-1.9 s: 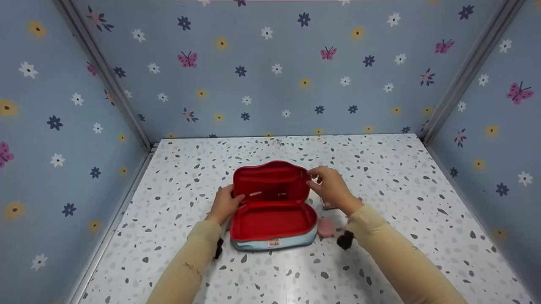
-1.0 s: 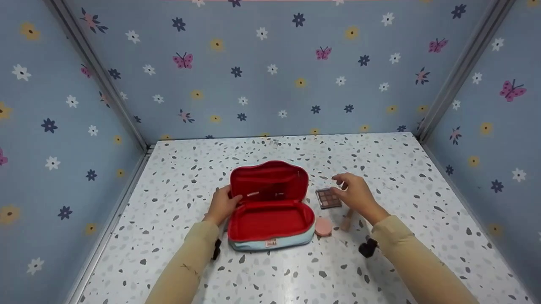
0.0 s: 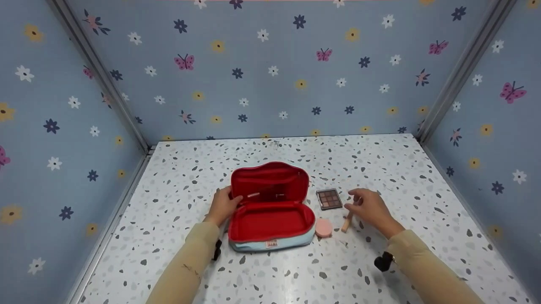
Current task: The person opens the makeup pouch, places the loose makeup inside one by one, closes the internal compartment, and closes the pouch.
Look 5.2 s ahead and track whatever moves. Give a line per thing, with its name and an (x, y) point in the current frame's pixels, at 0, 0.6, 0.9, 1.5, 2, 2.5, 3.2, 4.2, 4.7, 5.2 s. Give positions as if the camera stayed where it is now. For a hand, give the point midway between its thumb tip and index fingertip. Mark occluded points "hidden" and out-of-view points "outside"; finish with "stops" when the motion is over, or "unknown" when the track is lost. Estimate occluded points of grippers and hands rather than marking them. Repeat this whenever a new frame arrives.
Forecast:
slim pink cosmetic tube: (349, 216) (349, 216) (349, 216) (352, 214) (351, 208) (351, 200) (343, 190) (322, 180) (311, 176) (298, 174)
right hand: (341, 195) (340, 204) (338, 207) (341, 208) (343, 200) (346, 198) (340, 187) (320, 178) (309, 173) (296, 171)

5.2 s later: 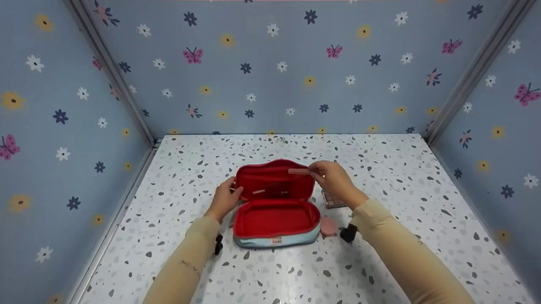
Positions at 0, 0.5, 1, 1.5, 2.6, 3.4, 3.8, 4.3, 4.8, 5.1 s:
slim pink cosmetic tube: (305, 171) (295, 172) (288, 173) (282, 176) (281, 177) (272, 184) stops
right hand: (303, 169) (294, 168) (286, 168) (277, 171) (286, 168) (285, 175) (293, 169) (310, 170) (322, 174) (325, 178)

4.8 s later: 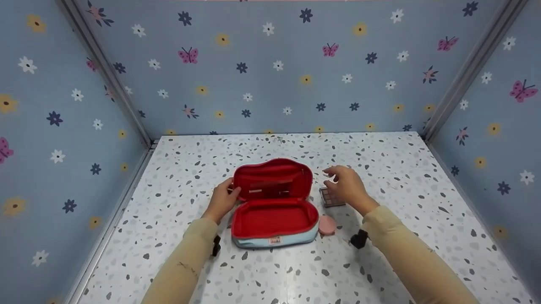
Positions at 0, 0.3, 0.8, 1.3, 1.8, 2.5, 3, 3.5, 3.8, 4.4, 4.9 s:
square eyeshadow palette: (332, 197) (332, 197) (332, 197) (332, 197) (332, 197) (335, 198) (338, 195) (339, 196) (335, 196) (320, 199) (307, 202)
right hand: (319, 173) (323, 177) (324, 186) (326, 190) (328, 191) (328, 194) (331, 191) (332, 192) (329, 192) (314, 195) (302, 198)

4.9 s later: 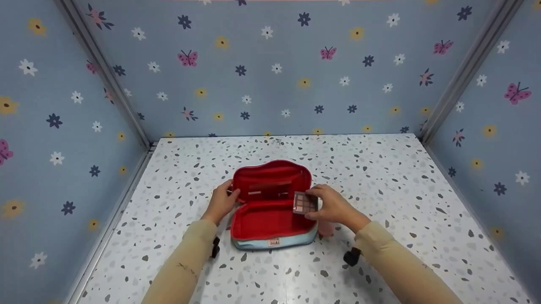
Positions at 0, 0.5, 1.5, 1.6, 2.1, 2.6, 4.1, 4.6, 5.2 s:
square eyeshadow palette: (306, 203) (293, 206) (267, 217) (264, 218) stops
right hand: (300, 199) (287, 202) (261, 213) (259, 215) (255, 220) (254, 221) (290, 205) (301, 206) (313, 211)

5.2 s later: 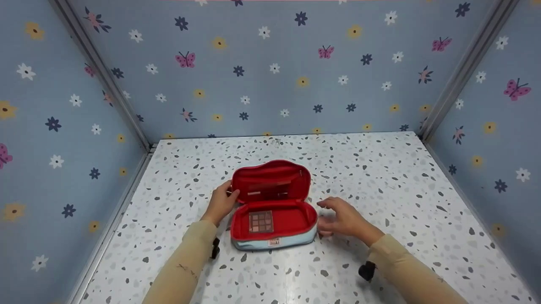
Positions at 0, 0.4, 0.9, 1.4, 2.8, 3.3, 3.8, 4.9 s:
round pink compact: (325, 226) (325, 226) (326, 225) (327, 221) (310, 209) (300, 210) (294, 211) (286, 218)
right hand: (312, 211) (315, 217) (314, 223) (316, 216) (300, 206) (291, 206) (284, 207) (278, 219)

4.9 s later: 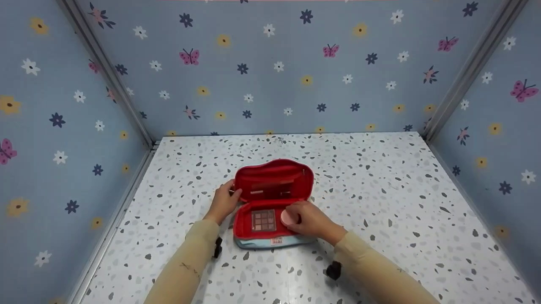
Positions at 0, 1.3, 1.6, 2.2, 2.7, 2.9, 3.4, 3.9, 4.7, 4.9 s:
right hand: (281, 218) (292, 194) (295, 188) (300, 179) (298, 174) stops

